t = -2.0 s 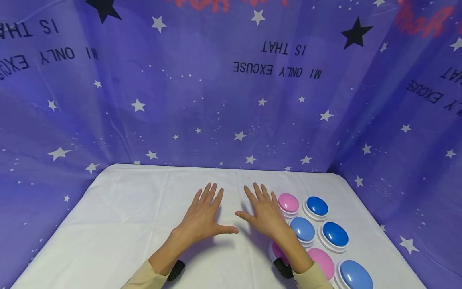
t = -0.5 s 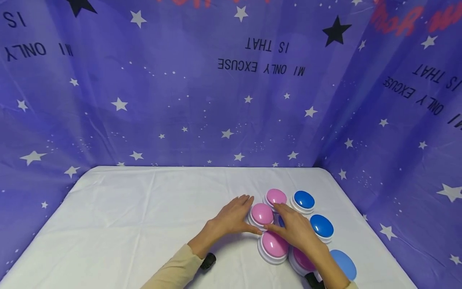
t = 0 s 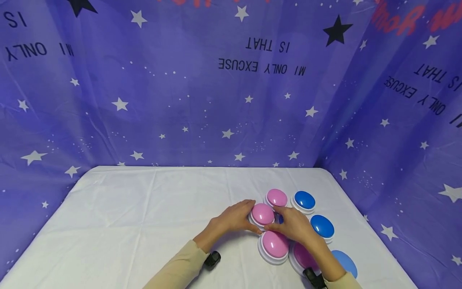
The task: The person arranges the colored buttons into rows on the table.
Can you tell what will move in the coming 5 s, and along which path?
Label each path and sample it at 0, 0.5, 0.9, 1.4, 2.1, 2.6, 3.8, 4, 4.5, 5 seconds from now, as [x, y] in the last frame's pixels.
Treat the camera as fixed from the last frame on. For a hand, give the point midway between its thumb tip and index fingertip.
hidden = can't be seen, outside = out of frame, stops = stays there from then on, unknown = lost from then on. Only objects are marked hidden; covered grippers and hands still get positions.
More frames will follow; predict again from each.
pink push button: [263, 215] [262, 215] [262, 213] [260, 204] [242, 197] [205, 200] [137, 217] stops
left hand: [258, 220] [259, 221] [260, 218] [257, 206] [239, 199] [201, 202] [131, 218] [131, 217] stops
right hand: [267, 219] [266, 219] [267, 215] [265, 205] [248, 198] [209, 200] [137, 218] [138, 216] [139, 216] [144, 213]

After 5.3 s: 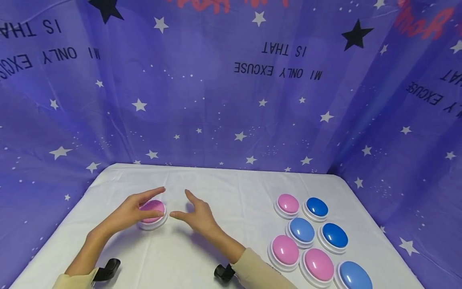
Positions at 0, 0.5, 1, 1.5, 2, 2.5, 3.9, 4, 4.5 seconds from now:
pink push button: [284, 251] [284, 251] [284, 251] [284, 251] [286, 250] [285, 249] [271, 219] [269, 218] [238, 209]
left hand: [162, 202] [215, 211] [260, 232] [279, 243] [281, 252] [281, 255] [268, 220] [266, 219] [235, 212]
right hand: [176, 202] [234, 203] [277, 222] [297, 241] [291, 256] [289, 257] [275, 221] [273, 219] [243, 210]

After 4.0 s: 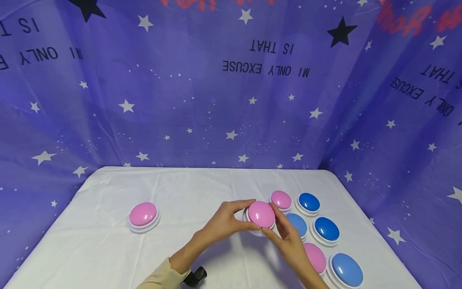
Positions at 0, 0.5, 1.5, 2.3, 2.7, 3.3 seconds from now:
pink push button: [261, 216] [230, 208] [176, 209] [174, 213] stops
left hand: [258, 217] [228, 211] [175, 213] [170, 216] [192, 210] [270, 242]
right hand: [265, 217] [235, 209] [181, 209] [178, 212] [201, 206] [286, 225]

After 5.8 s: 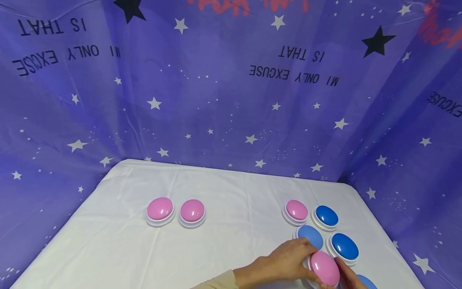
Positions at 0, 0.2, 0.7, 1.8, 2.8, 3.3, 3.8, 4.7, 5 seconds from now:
pink push button: [323, 269] [323, 266] [312, 250] [256, 214] [231, 211] [229, 213] stops
left hand: [321, 271] [320, 266] [309, 252] [253, 216] [226, 213] [223, 216] [222, 218] [235, 213] [269, 226]

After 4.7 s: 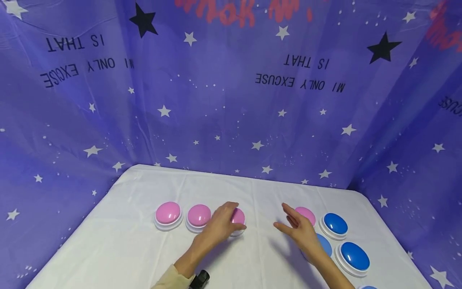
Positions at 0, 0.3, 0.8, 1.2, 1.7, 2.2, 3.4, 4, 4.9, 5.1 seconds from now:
light blue push button: [322, 246] [322, 246] [317, 247] [318, 247] [316, 246] [316, 244] [273, 221] [270, 224] stops
left hand: [241, 218] [275, 231] [310, 251] [314, 253] [312, 251] [311, 250] [269, 227] [265, 231] [262, 228] [262, 228]
right hand: [277, 215] [312, 228] [330, 250] [326, 253] [322, 253] [322, 250] [279, 223] [275, 227] stops

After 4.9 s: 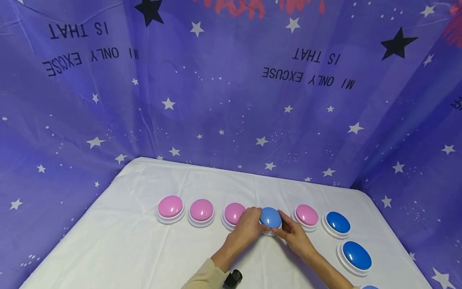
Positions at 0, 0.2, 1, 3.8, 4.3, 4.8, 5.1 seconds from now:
light blue push button: [370, 287] [370, 287] [370, 287] outside outside [351, 280] [327, 271]
left hand: [265, 225] [265, 225] [274, 218] outside outside [347, 283] [323, 276]
right hand: [275, 221] [275, 221] [290, 221] outside outside [348, 277] [329, 271]

